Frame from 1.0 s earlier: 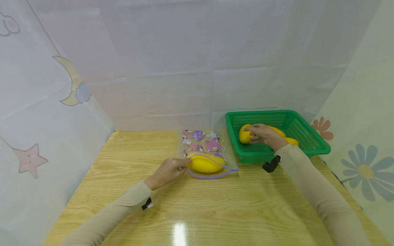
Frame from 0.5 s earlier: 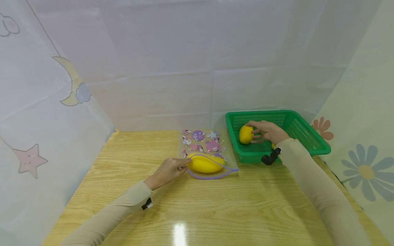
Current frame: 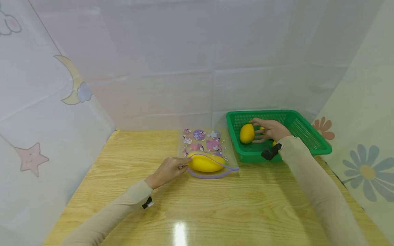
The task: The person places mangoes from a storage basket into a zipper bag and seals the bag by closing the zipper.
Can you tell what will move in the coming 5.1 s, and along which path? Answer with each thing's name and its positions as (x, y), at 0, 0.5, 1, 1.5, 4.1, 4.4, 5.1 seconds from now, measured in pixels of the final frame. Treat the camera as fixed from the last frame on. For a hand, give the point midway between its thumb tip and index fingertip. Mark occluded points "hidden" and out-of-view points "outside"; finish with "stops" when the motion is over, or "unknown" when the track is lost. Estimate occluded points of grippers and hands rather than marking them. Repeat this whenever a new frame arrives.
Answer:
right hand: (255, 122) (257, 121) (258, 122) (256, 124) (261, 134) unknown

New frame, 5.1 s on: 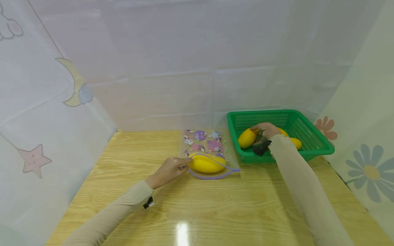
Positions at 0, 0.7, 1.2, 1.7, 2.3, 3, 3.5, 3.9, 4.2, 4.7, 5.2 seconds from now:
yellow mango: hidden (249, 137) (250, 135) (252, 133) (253, 133) (254, 133) (256, 131) (256, 130) (256, 130) (255, 132) (252, 136)

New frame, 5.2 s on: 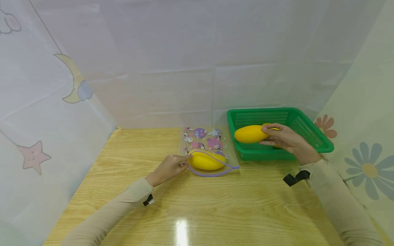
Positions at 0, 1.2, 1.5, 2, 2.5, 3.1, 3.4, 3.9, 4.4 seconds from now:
yellow mango: (252, 134) (241, 143) (238, 147) (233, 152) (228, 158) (221, 164) (218, 166) (214, 167) (210, 165)
right hand: (267, 128) (256, 137) (252, 141) (247, 147) (242, 153) (235, 160) (230, 162) (226, 163) (224, 162)

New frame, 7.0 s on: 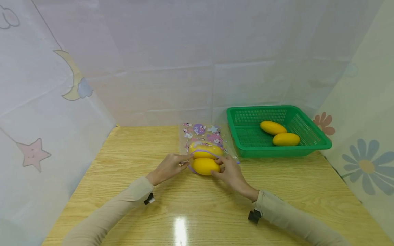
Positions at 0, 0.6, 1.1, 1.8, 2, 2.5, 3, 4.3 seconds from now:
right hand: (217, 169) (216, 166) (218, 167) (221, 166) (221, 167) (220, 167) (221, 165) (231, 149)

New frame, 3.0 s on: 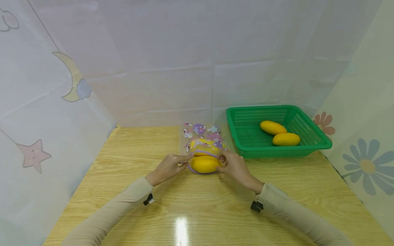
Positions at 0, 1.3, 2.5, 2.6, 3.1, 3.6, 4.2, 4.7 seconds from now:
right hand: (221, 165) (231, 150) (252, 134) (253, 133) (261, 131) (268, 129) (274, 129) (278, 130)

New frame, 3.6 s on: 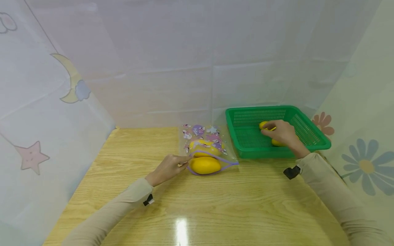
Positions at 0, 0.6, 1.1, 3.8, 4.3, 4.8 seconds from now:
right hand: (267, 129) (273, 129) (277, 130) (297, 131) stops

